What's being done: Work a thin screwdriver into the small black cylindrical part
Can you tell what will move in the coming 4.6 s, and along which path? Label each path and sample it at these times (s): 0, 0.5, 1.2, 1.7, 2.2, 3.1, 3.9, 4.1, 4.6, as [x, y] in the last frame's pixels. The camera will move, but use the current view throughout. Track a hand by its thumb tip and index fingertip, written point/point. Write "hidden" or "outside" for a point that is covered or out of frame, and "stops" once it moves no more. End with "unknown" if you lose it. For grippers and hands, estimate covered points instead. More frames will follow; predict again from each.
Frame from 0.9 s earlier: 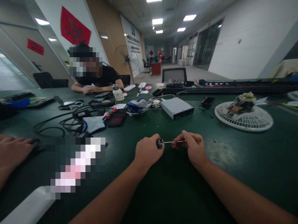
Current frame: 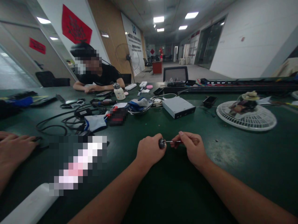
thin gold-handled screwdriver: [182, 141] [183, 141] [184, 141] [184, 142] [182, 144] [183, 142] [180, 139] [174, 144] [183, 140]
right hand: [178, 132]/[172, 142] [172, 138]/[171, 142] [173, 134]/[172, 144] [174, 135]/[172, 145] [175, 134]/[174, 146] [175, 133]/[174, 143] [170, 138]/[169, 144] [167, 152]/[168, 148] [170, 144]/[176, 144]

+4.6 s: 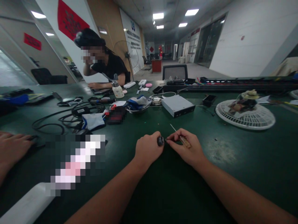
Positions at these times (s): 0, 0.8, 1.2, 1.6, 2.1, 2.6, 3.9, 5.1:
thin gold-handled screwdriver: [182, 138] [178, 137] [181, 140] [182, 139] [182, 140] [182, 141] [176, 140] [179, 139]
right hand: [169, 142]/[175, 142] [171, 136]/[168, 137] [183, 128]/[173, 140] [179, 129]/[172, 141] [179, 129]/[172, 141] [178, 129]/[173, 143] [169, 144]/[166, 142] [168, 143]/[172, 142]

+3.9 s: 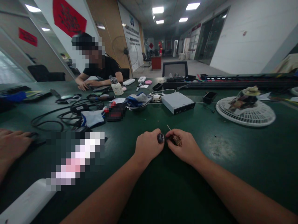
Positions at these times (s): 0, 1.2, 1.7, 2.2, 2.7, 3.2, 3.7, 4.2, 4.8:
thin gold-handled screwdriver: [175, 137] [178, 136] [179, 136] [177, 137] [181, 136] stops
left hand: [160, 138]/[158, 139] [164, 141]/[161, 141] [165, 141]/[162, 142] [165, 143]/[163, 142] [161, 137]/[159, 139] [162, 138]/[160, 139] stops
right hand: [169, 141]/[165, 139] [167, 140]/[171, 139] [167, 141]/[173, 140] [165, 140]/[168, 139] [186, 123]/[175, 135] [179, 125]/[171, 138] stops

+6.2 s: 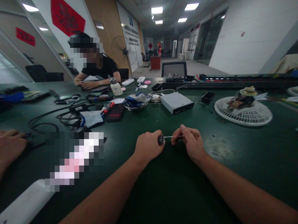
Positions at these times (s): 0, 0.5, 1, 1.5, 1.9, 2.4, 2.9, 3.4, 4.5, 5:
thin gold-handled screwdriver: [180, 137] [181, 136] [182, 138] [172, 139] [172, 138] [180, 132] [182, 134] [178, 135] [181, 137] [181, 137]
tiny round cap: hidden hidden [172, 149] [170, 145] [169, 142] [168, 138] [166, 136] hidden hidden hidden
right hand: [180, 125]/[174, 138] [180, 125]/[173, 137] [182, 124]/[177, 139] [167, 145]/[166, 142] [169, 145]/[166, 142] [170, 137]/[174, 135] [168, 138]/[176, 137] [166, 142]/[172, 138] [181, 124]/[170, 138] [181, 124]/[171, 137]

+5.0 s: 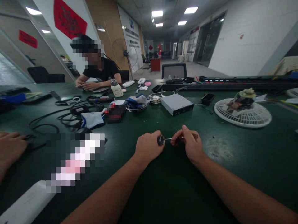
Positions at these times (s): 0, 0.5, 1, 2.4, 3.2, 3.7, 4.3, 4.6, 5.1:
left hand: [162, 139]/[159, 141] [161, 140]/[159, 141] [162, 140]/[159, 141] [163, 140]/[160, 141] [161, 139]/[158, 141] [163, 141]/[160, 142] [163, 145]/[163, 143] [162, 141]/[160, 140] [161, 140]/[160, 137]
right hand: [181, 125]/[171, 139] [182, 124]/[172, 139] [182, 125]/[172, 140] [183, 124]/[176, 140] [174, 139]/[170, 137] [168, 141]/[172, 139] [166, 144]/[169, 140] [170, 133]/[166, 133] [184, 124]/[175, 137]

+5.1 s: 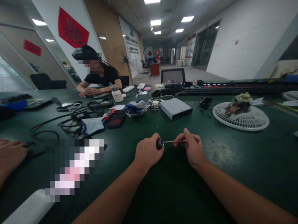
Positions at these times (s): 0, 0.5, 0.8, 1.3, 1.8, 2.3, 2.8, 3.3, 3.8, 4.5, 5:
small black cylindrical part: [160, 144] [160, 145] [160, 145] [159, 141] [161, 142] [161, 143] [162, 145] [157, 138] [159, 139] stops
tiny round cap: hidden [168, 147] [168, 145] [168, 142] [168, 138] [166, 141] hidden hidden hidden hidden hidden
left hand: [161, 145]/[159, 142] [161, 145]/[160, 144] [160, 146]/[160, 143] [158, 144]/[159, 137] [160, 143]/[159, 137] [163, 144]/[163, 141] [162, 146]/[165, 143] [155, 141]/[157, 135] [157, 141]/[159, 137] stops
right hand: [183, 129]/[174, 142] [179, 130]/[173, 144] [175, 134]/[173, 148] [171, 140]/[170, 139] [169, 141]/[171, 138] [169, 142]/[173, 140] [167, 144]/[172, 141] [184, 129]/[172, 137] [176, 131]/[169, 143] stops

